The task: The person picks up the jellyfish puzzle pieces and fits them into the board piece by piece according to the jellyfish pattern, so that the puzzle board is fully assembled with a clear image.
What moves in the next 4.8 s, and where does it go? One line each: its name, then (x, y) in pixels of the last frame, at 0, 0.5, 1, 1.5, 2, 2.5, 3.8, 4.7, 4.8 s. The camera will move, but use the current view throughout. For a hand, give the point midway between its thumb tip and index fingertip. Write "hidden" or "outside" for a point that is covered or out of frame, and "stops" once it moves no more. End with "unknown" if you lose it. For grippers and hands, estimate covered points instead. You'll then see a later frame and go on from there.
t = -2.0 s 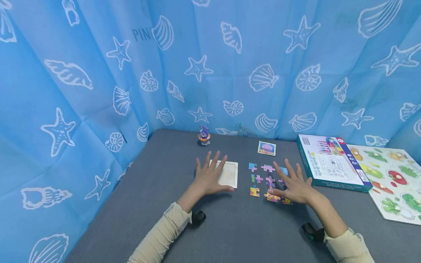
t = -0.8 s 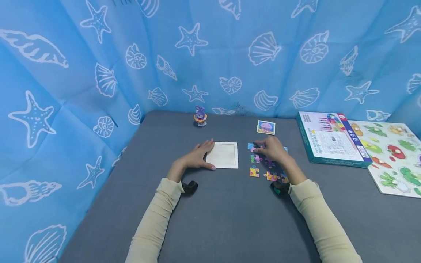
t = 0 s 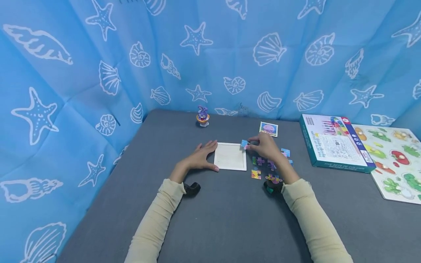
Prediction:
light blue corner puzzle piece: (244, 145) (225, 148) stops
pink jellyfish head puzzle piece: (269, 150) (269, 150) (269, 150) (269, 150) (269, 150) (269, 149) (229, 148) stops
right hand: (251, 145) (232, 148) (227, 147) (228, 145) (270, 143) (276, 149) (235, 147) (237, 147) (242, 146)

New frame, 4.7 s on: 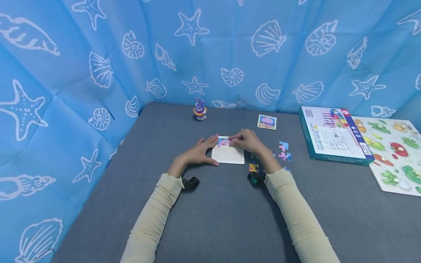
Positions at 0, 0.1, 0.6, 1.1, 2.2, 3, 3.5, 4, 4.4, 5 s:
blue and pink corner puzzle piece: (284, 146) (284, 146) (284, 146) (283, 144) (273, 142) (238, 142) stops
right hand: (235, 141) (240, 140) (285, 140) (290, 143) (279, 142) (243, 142) (239, 143) (243, 143) (262, 151) (262, 152)

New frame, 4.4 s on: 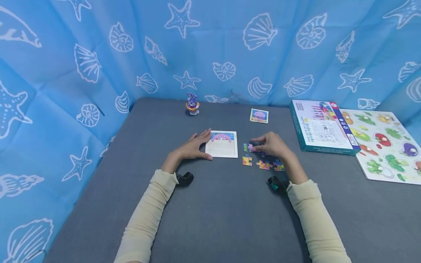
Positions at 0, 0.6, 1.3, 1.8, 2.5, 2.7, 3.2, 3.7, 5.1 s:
green and pink edge puzzle piece: (249, 148) (248, 147) (219, 143) (213, 143) stops
pink cross-shaped puzzle piece: (263, 150) (263, 150) (263, 150) (263, 150) (263, 150) (263, 150) (263, 150) (262, 149) (220, 143)
right hand: (255, 145) (255, 147) (227, 141) (218, 142) (217, 140) (231, 138) (270, 146) (269, 150) (223, 143)

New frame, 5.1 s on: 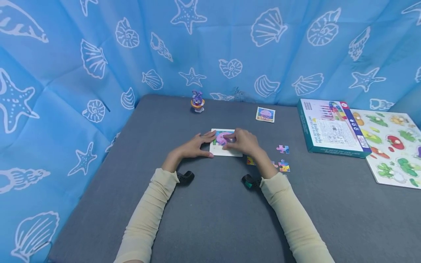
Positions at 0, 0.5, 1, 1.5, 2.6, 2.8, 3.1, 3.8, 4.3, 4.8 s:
pink and blue edge puzzle piece: (283, 149) (283, 149) (283, 149) (283, 148) (235, 142) stops
yellow-orange corner puzzle piece: (251, 161) (251, 161) (251, 161) (251, 161) (251, 161) (251, 161) (251, 161) (251, 160) (248, 156) (226, 148)
right hand: (228, 141) (234, 141) (287, 147) (289, 149) (239, 141) (237, 142) (237, 143) (258, 159) (254, 156) (234, 148)

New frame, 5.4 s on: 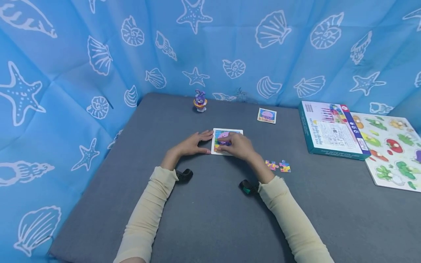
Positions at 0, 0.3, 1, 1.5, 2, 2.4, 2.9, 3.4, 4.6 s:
orange and pink edge puzzle piece: (271, 165) (271, 165) (271, 165) (271, 165) (272, 164) (268, 160) (240, 149) (227, 148) (228, 148)
right hand: (222, 145) (221, 147) (222, 147) (256, 150) (276, 164) (273, 161) (247, 148) (233, 148) (284, 159)

